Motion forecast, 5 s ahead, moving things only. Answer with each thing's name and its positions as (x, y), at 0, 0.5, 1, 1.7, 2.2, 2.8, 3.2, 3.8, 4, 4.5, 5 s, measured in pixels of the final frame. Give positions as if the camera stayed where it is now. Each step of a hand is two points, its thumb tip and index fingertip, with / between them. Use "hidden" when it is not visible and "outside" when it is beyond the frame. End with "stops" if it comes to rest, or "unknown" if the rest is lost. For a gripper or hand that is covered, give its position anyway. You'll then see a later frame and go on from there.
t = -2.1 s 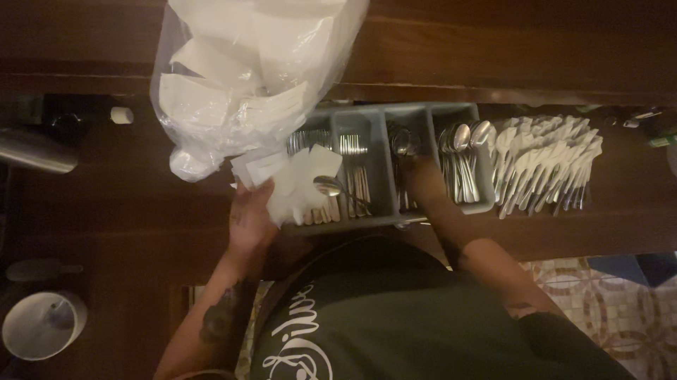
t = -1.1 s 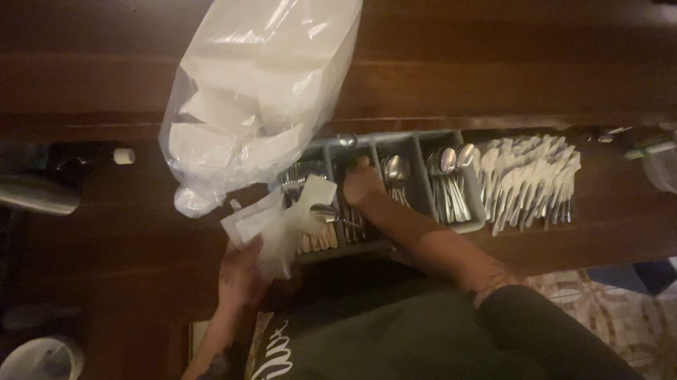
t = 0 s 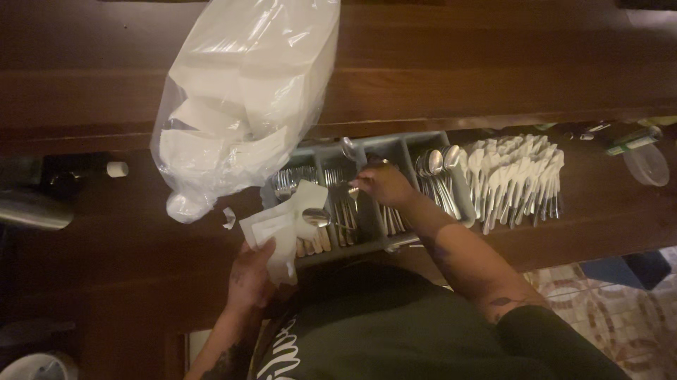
white paper napkin: (273, 236) (277, 237) (279, 243) (287, 244) (293, 248) (296, 247) (290, 249) (301, 221) (286, 220) (325, 211) (381, 225)
metal spoon: (360, 164) (389, 168) (416, 182) (437, 200) (439, 197) (443, 211) (417, 205) (408, 232) (389, 228) (407, 229) (400, 236)
metal fork: (362, 187) (385, 191) (414, 222) (430, 224) (440, 219) (446, 232) (414, 223) (408, 241) (391, 232) (409, 231) (402, 237)
left hand: (270, 243)/(275, 235) (280, 263)/(276, 241) (276, 255)/(273, 243) (283, 247)/(285, 242) (291, 250)/(293, 244) (294, 248)/(294, 241) (303, 244)/(302, 238) (331, 240)/(328, 233) (333, 241)/(331, 233) (330, 235)/(328, 215) (364, 215)/(371, 191)
right hand: (352, 185)/(358, 182) (387, 166)/(386, 163) (426, 182)/(422, 167) (456, 194)/(438, 186) (444, 194)/(432, 185) (445, 192)/(433, 202) (410, 212)/(413, 211) (412, 237)/(397, 238) (399, 252)/(387, 250) (421, 253)/(407, 243) (420, 255)/(398, 238)

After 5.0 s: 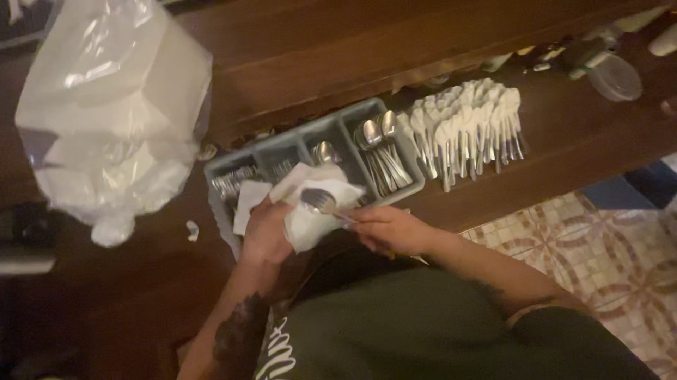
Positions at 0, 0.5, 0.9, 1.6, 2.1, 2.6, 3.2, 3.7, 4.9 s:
white paper napkin: (315, 206) (254, 217) (266, 231) (273, 225) (267, 227) (269, 242) (277, 238) (274, 240) (263, 245)
metal spoon: (338, 212) (338, 221) (306, 234) (293, 230) (291, 233) (286, 243) (282, 242) (279, 247) (281, 240)
metal fork: (341, 213) (339, 223) (309, 236) (296, 232) (294, 234) (286, 243) (282, 242) (279, 247) (281, 240)
left hand: (293, 200)/(300, 174) (241, 227)/(226, 209) (254, 223)/(264, 207) (239, 203)/(260, 194) (245, 209)/(258, 199) (272, 222)/(262, 184) (267, 229)/(242, 176) (266, 228)/(236, 170) (273, 226)/(246, 166)
right hand: (360, 228)/(339, 215) (348, 229)/(354, 243) (322, 242)/(315, 248) (306, 238)/(290, 234) (299, 237)/(285, 234) (284, 223)/(287, 203) (290, 207)/(278, 192) (293, 205)/(280, 177) (276, 214)/(262, 211)

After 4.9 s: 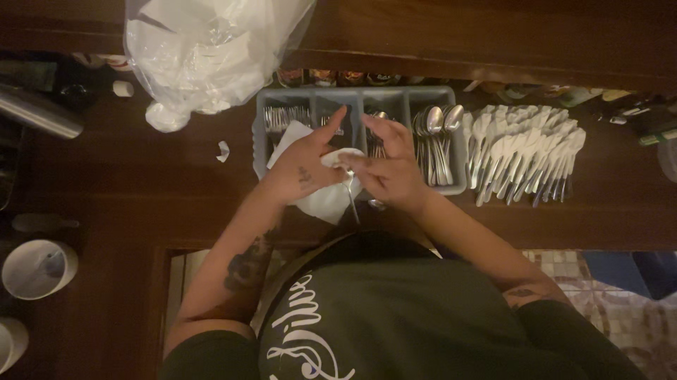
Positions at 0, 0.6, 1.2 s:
left hand: (348, 175)/(342, 108) (343, 169)/(339, 111) (339, 172)/(329, 112)
right hand: (353, 165)/(344, 156) (371, 161)/(365, 144) (358, 192)/(339, 175)

